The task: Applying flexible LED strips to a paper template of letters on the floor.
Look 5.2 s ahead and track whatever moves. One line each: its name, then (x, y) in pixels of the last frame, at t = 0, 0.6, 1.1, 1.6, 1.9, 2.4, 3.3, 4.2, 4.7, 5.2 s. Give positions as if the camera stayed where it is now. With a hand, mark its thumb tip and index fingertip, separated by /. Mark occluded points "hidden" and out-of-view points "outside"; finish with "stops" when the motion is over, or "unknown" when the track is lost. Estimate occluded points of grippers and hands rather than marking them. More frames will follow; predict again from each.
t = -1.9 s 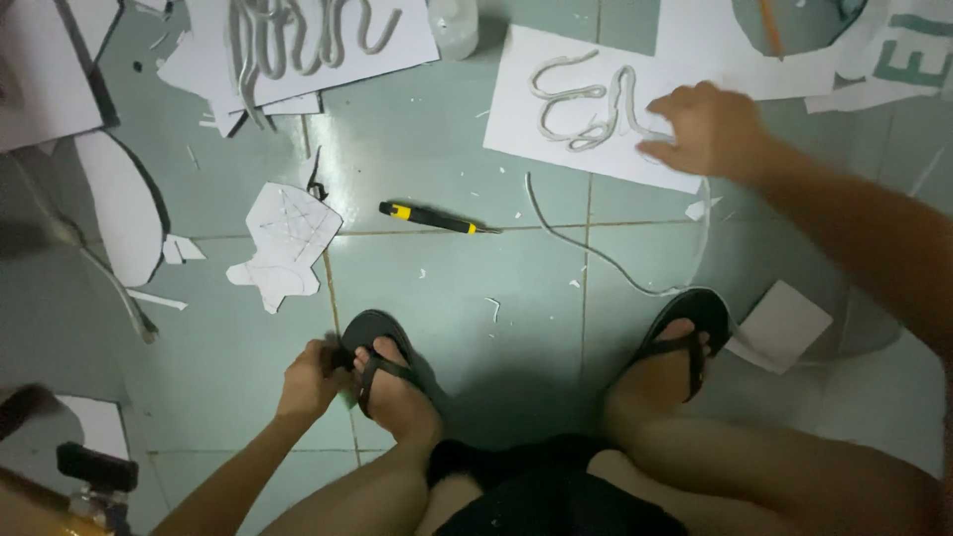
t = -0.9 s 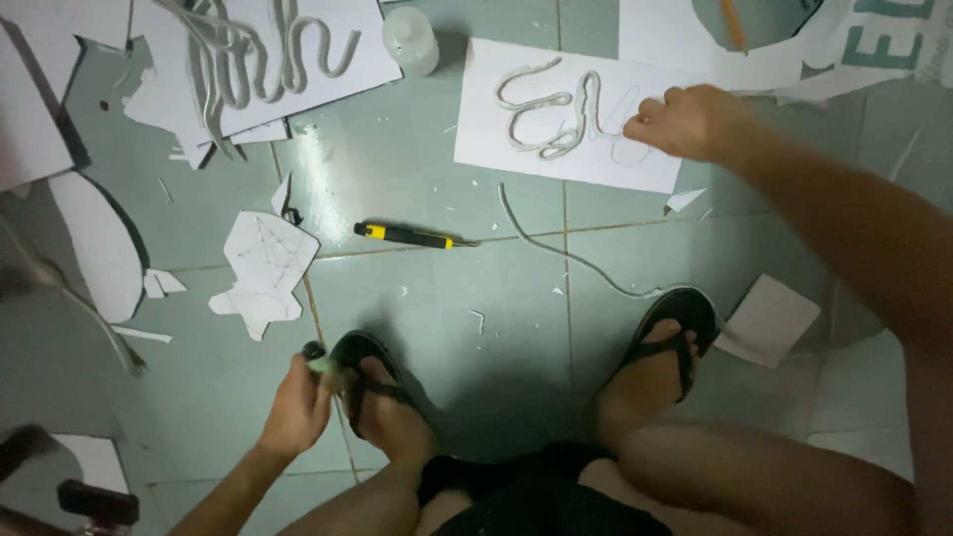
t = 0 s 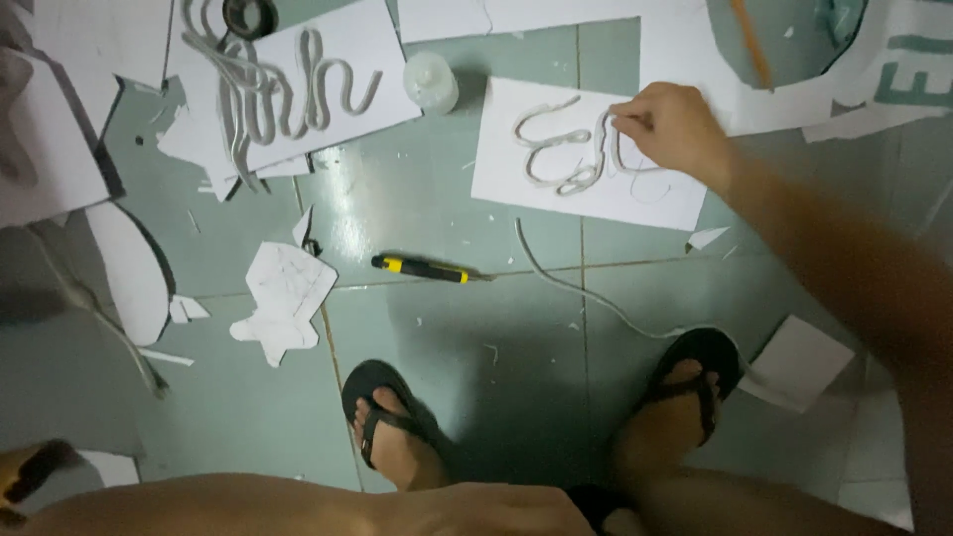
white paper letter template: (591, 153) (591, 153) (591, 153) (588, 148) (589, 149) (615, 196) (564, 183) (561, 191) stops
white flexible LED strip: (608, 149) (596, 150) (598, 142) (604, 144) (600, 145) (611, 191) (558, 189) stops
green lighter: hidden hidden (344, 379) (332, 410) (323, 408) stops
left hand: outside outside (345, 389)/(339, 376) (333, 396)/(308, 404) (378, 341)/(370, 320) (433, 330)/(442, 319) (535, 166)/(531, 163) (532, 172)/(530, 174) stops
right hand: (623, 122)/(615, 114) (602, 123)/(620, 127) (609, 112)/(623, 114) (645, 180)/(666, 87) (634, 102)/(675, 86) (648, 103)/(676, 99) (551, 188)/(553, 180) (617, 181)/(601, 164) (582, 142)/(568, 138) (605, 134)/(602, 129)

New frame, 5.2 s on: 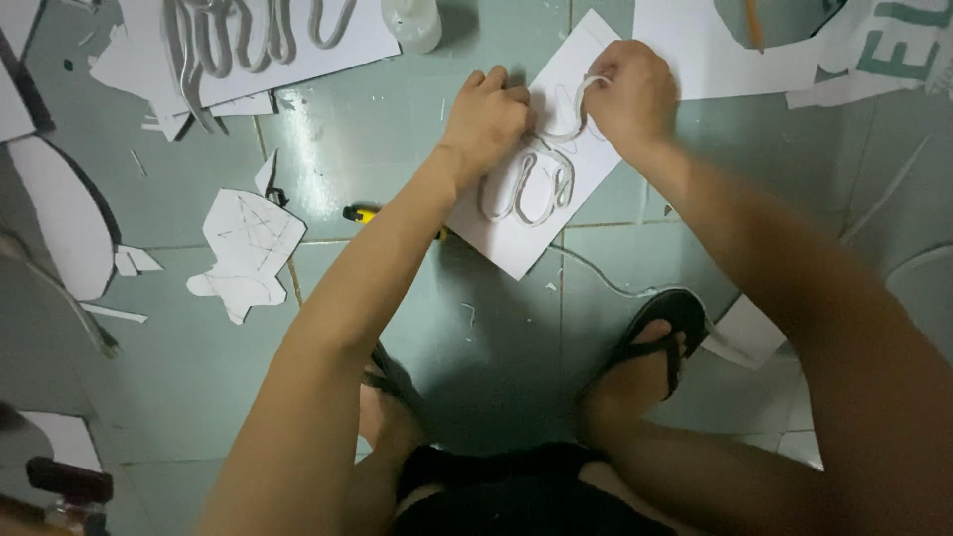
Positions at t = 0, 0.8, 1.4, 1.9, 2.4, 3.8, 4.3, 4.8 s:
white paper letter template: (554, 144) (594, 153) (569, 116) (555, 108) stops
white flexible LED strip: (554, 143) (600, 146) (578, 113) (566, 94) stops
left hand: (523, 123)/(521, 124) (579, 149)/(574, 127) (480, 107)/(489, 87) (573, 127)/(577, 108) (577, 138)/(582, 112) (579, 138)/(580, 116) (576, 142)/(581, 113) (572, 149)/(577, 117)
right hand: (603, 86)/(601, 79) (657, 121)/(687, 96) (627, 112)/(671, 94) (655, 154)/(640, 130) (621, 66)/(618, 59) (601, 58)/(610, 64) (602, 56)/(618, 60) (596, 56)/(615, 53)

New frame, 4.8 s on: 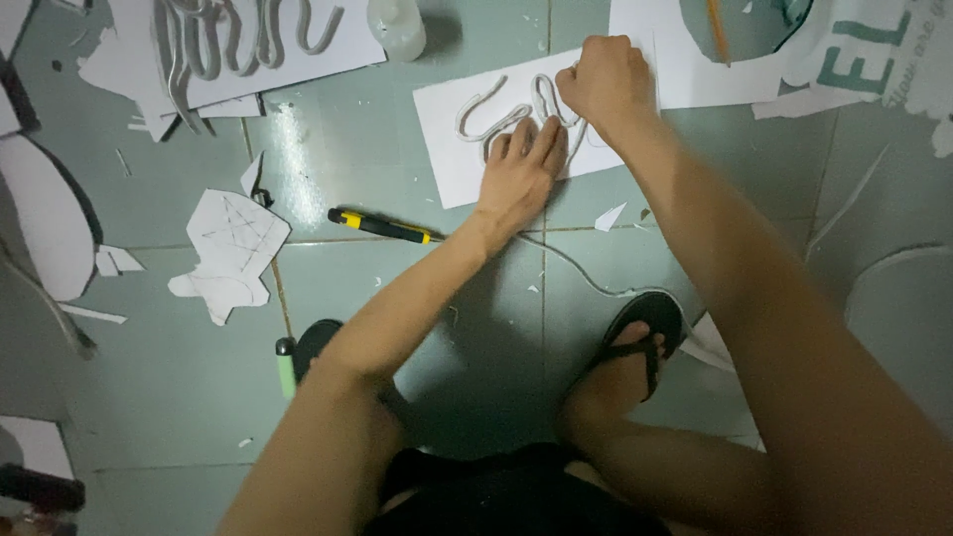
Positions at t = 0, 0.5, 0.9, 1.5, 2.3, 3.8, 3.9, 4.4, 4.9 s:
white paper letter template: (536, 119) (530, 108) (526, 103) (516, 105) stops
white flexible LED strip: (548, 107) (539, 107) (538, 100) (528, 106) (530, 111) (531, 94) stops
left hand: (555, 156)/(559, 125) (482, 163)/(493, 135) (472, 147)/(482, 130) (544, 183)/(564, 159) (549, 186)/(561, 162) (575, 145)/(571, 137) (574, 136)/(566, 124) (559, 152)/(573, 124) (564, 150)/(569, 109)
right hand: (576, 69)/(593, 67) (584, 61)/(609, 68) (590, 73)/(597, 68) (587, 102)/(591, 88) (581, 100)/(578, 72) (596, 164)/(573, 40) (593, 157)/(573, 44) (597, 152)/(573, 47) (562, 72)/(573, 56)

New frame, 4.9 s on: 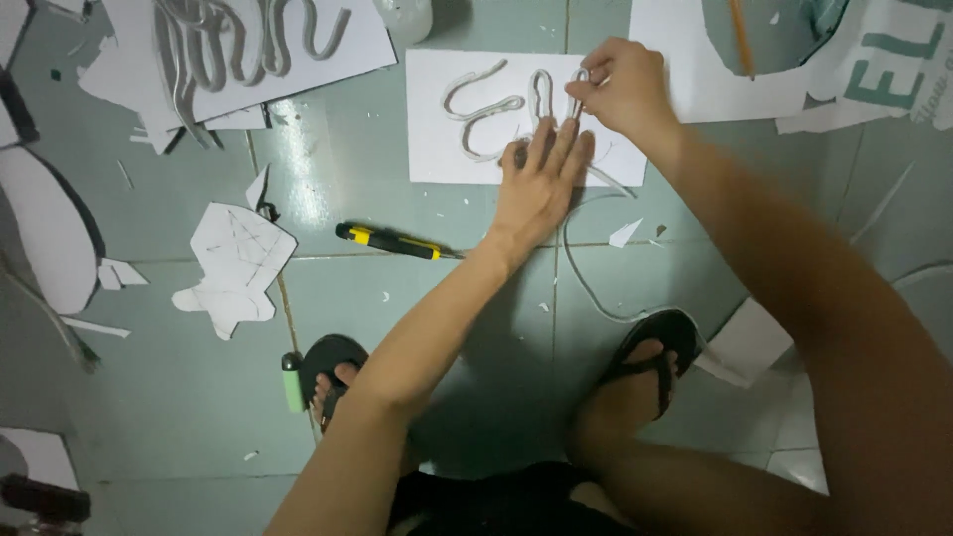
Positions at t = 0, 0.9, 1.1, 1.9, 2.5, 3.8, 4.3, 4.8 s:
long grey-white cable: (605, 313) (582, 352) (583, 328) stops
left hand: (577, 169)/(583, 129) (571, 323)/(575, 314) (577, 194)/(581, 183) (584, 155)/(591, 126) (584, 153)/(582, 126) (585, 151)/(577, 143) (589, 143)/(582, 143) (566, 163)/(590, 143)
right hand: (576, 89)/(587, 73) (572, 88)/(590, 84) (569, 89)/(588, 84) (579, 80)/(592, 82) (576, 77)/(598, 94) (609, 187)/(611, 160) (615, 159)/(616, 155) (614, 140)/(609, 144)

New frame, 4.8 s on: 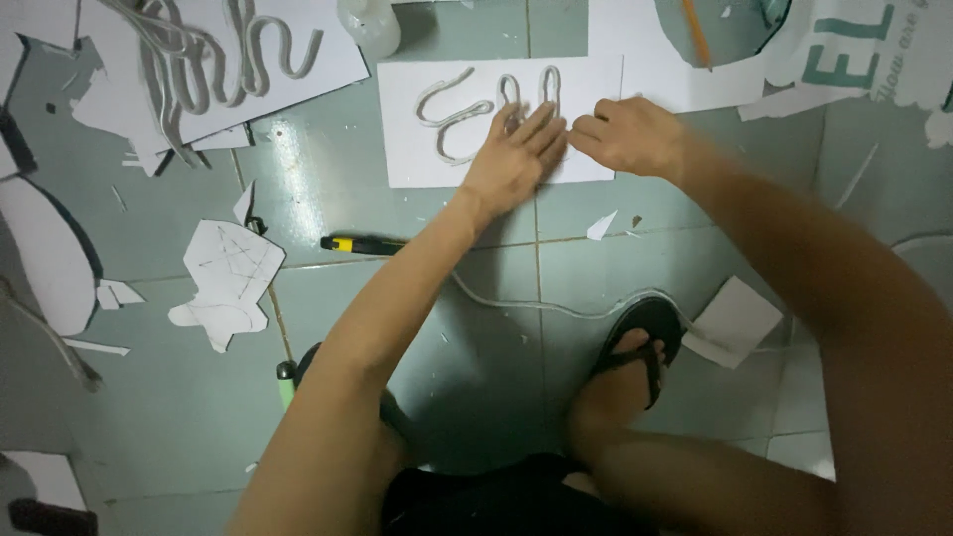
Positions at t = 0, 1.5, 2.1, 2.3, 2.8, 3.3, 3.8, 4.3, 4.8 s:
white flexible LED strip: (509, 107) (509, 113) (527, 124) (519, 125) (520, 128) (521, 128) (526, 128) stops
left hand: (545, 155)/(566, 133) (550, 123)/(553, 84) (550, 103)/(556, 79) (547, 89)/(534, 84) (541, 91)/(524, 96) (522, 103)/(535, 90) (532, 99)/(538, 84) (519, 131)/(536, 86) (526, 115)/(534, 99)
right hand: (588, 128)/(583, 133) (595, 151)/(573, 141) (586, 143)/(569, 142) (583, 142)/(571, 139) (582, 152)/(578, 141) (576, 154)/(582, 145) (579, 149)/(583, 133) (590, 147)/(599, 135) (593, 144)/(595, 123)

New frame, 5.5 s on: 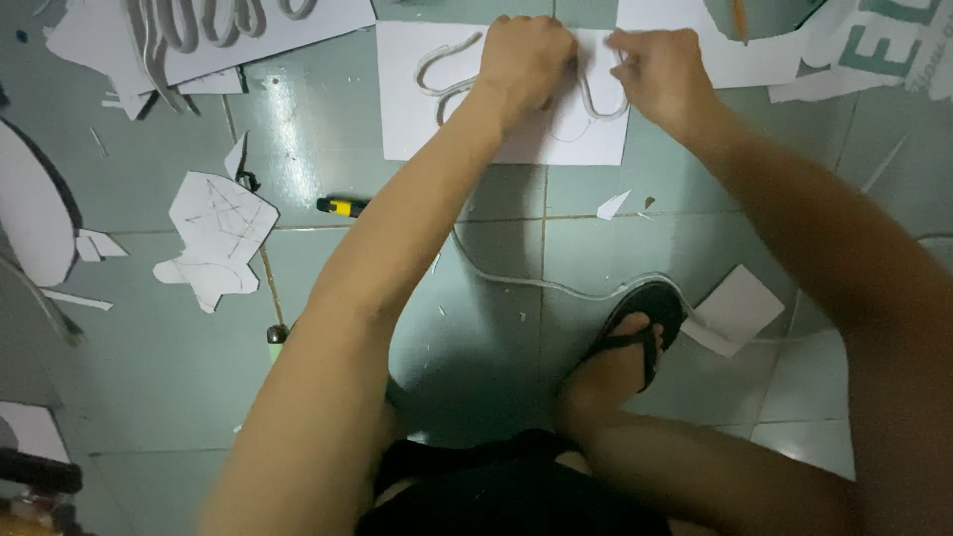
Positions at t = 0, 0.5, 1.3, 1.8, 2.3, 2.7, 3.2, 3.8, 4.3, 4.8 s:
white flexible LED strip: (548, 95) (548, 95) (520, 93) stops
left hand: (544, 82)/(558, 66) (545, 67)/(544, 68) (564, 160)/(562, 124) (569, 178)/(588, 117) (581, 161)/(583, 113) stops
right hand: (623, 72)/(611, 38) (630, 58)/(606, 50) (641, 58)/(619, 46) (639, 55)/(616, 50) (636, 56)/(616, 45) (631, 61)/(620, 41) (632, 90)/(621, 43) (628, 113)/(619, 43) (625, 67)/(609, 56) (627, 143)/(608, 55)

